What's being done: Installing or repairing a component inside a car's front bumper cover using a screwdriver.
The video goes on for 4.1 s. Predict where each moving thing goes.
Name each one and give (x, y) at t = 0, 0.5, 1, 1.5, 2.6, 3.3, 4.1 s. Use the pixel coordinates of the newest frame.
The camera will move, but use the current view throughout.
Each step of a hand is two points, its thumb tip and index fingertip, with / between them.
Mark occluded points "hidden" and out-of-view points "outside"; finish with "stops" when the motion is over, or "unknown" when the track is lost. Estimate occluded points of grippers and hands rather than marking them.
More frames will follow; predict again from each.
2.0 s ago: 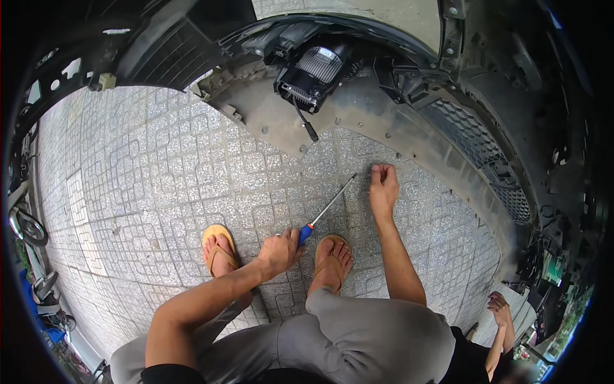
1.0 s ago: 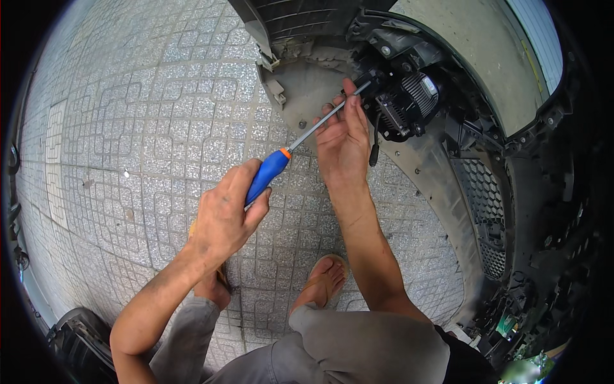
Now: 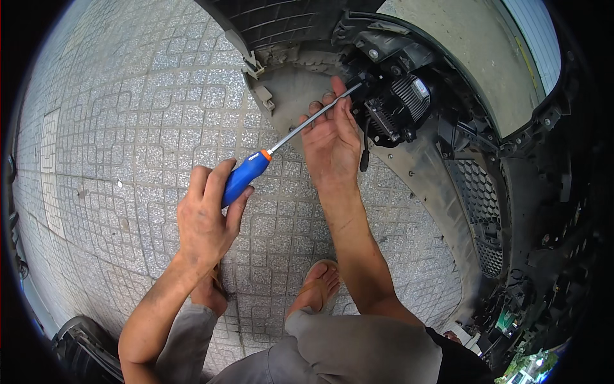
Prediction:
blue-handled screwdriver: (278, 146) (287, 151) (288, 149) (283, 148) (291, 145) (282, 146) (291, 226)
left hand: (246, 191)/(232, 163) (238, 175)/(256, 213) (251, 186)/(247, 202) (232, 188)/(239, 196) (260, 205)/(233, 174) (259, 200)/(240, 194) (250, 141)/(244, 145)
right hand: (347, 103)/(336, 81) (349, 99)/(338, 94) (355, 93)/(341, 95) (347, 106)/(327, 86) (362, 97)/(339, 68) (354, 101)/(321, 81) (295, 207)/(286, 207)

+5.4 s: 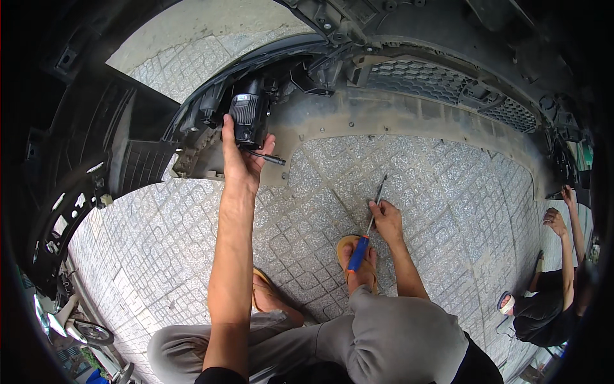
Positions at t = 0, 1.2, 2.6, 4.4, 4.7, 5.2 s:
blue-handled screwdriver: (369, 226) (373, 213) (374, 216) (383, 197) (372, 200) (372, 200)
small metal fastener: hidden hidden hidden (333, 151) (316, 149) (314, 149)
left hand: (225, 116)/(257, 124) (229, 117)/(251, 120) (217, 120)/(252, 123) (328, 146)/(328, 144) (313, 152)/(314, 147) (308, 153)/(309, 146)
right hand: (372, 202)/(376, 215) (381, 181)/(386, 181) (382, 193)/(385, 189) (370, 194)/(376, 190) (356, 134)/(360, 124) (324, 161)/(324, 152)

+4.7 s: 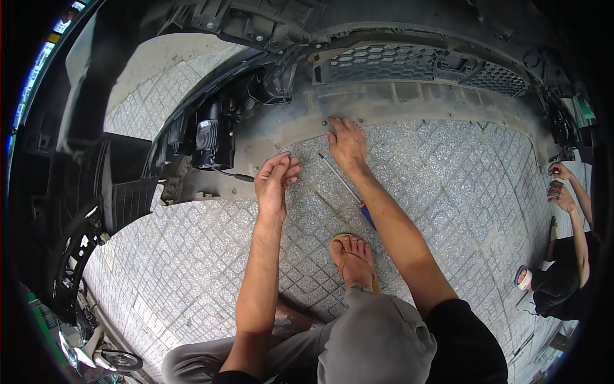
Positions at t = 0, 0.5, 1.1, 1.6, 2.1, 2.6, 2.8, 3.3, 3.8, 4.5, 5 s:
small metal fastener: (289, 156) (285, 157) (277, 140) (226, 110) (226, 111) (226, 113) (226, 113) (225, 112) (226, 114) (223, 115) (222, 120)
left hand: (285, 160)/(287, 155) (279, 162)/(281, 155) (275, 144)/(274, 136) (223, 111)/(224, 108) (220, 112)/(221, 106) (219, 116)/(223, 109) (219, 116)/(223, 109) (218, 115)/(221, 107) (219, 116)/(221, 111) (214, 119)/(221, 110) (218, 130)/(219, 113)
right hand: (330, 133)/(333, 122) (295, 168)/(295, 159) (294, 161)/(296, 160) (226, 131)/(227, 126) (226, 127)/(230, 123) stops

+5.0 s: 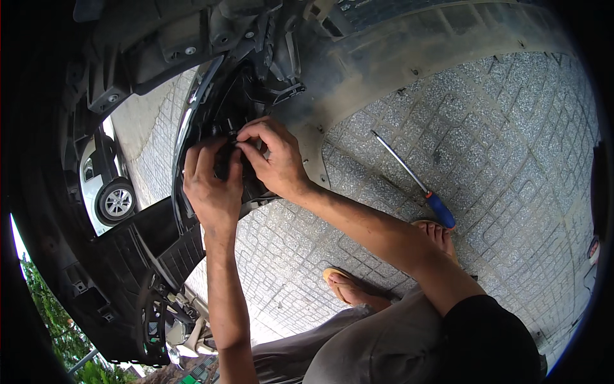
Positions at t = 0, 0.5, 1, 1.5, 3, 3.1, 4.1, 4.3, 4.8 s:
left hand: (233, 156)/(223, 139) (231, 154)/(223, 138) (231, 154)/(226, 141) (231, 154)/(227, 141) (234, 153)/(223, 141) (233, 154)/(223, 142) (232, 153)/(221, 144) (238, 151)/(226, 138) (238, 144)/(226, 132)
right hand: (242, 146)/(246, 138) (246, 144)/(246, 138) (239, 138)/(244, 139) (241, 142)/(240, 141) (240, 139)/(240, 140) (239, 141)/(239, 141) (234, 135)/(238, 143) (235, 133)/(240, 140) (242, 129)/(244, 133)

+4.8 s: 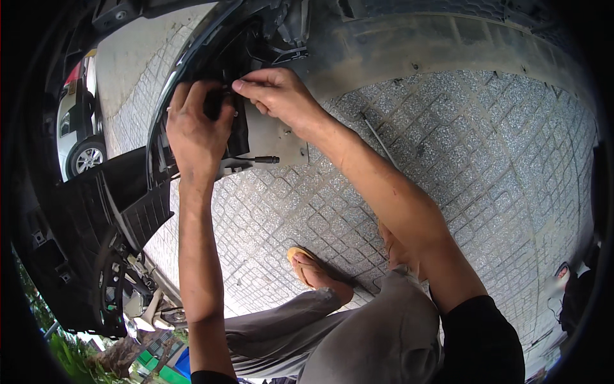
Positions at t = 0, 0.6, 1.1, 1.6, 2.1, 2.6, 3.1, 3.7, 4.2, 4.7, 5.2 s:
bunch of small silver washers: hidden hidden (240, 270) (240, 270) (242, 268) (254, 273) (287, 238) (350, 168) stops
left hand: (225, 101)/(216, 87) (220, 85)/(221, 79) (258, 58)/(259, 50) (275, 36)/(278, 22) (304, 3)/outside (295, 11)/outside (248, 49)/(255, 39) (234, 91)/(230, 78) (228, 90)/(226, 77) (227, 96)/(221, 84) (223, 100)/(215, 93)
right hand: (233, 86)/(233, 92) (307, 156)/(312, 155) (316, 206)/(316, 196) (325, 278)/(310, 269) (257, 258)/(246, 257) (267, 255)/(260, 254) (328, 183)/(316, 182) (339, 169)/(332, 160) (364, 153)/(359, 150) (323, 123)/(323, 115) (233, 87)/(236, 80)

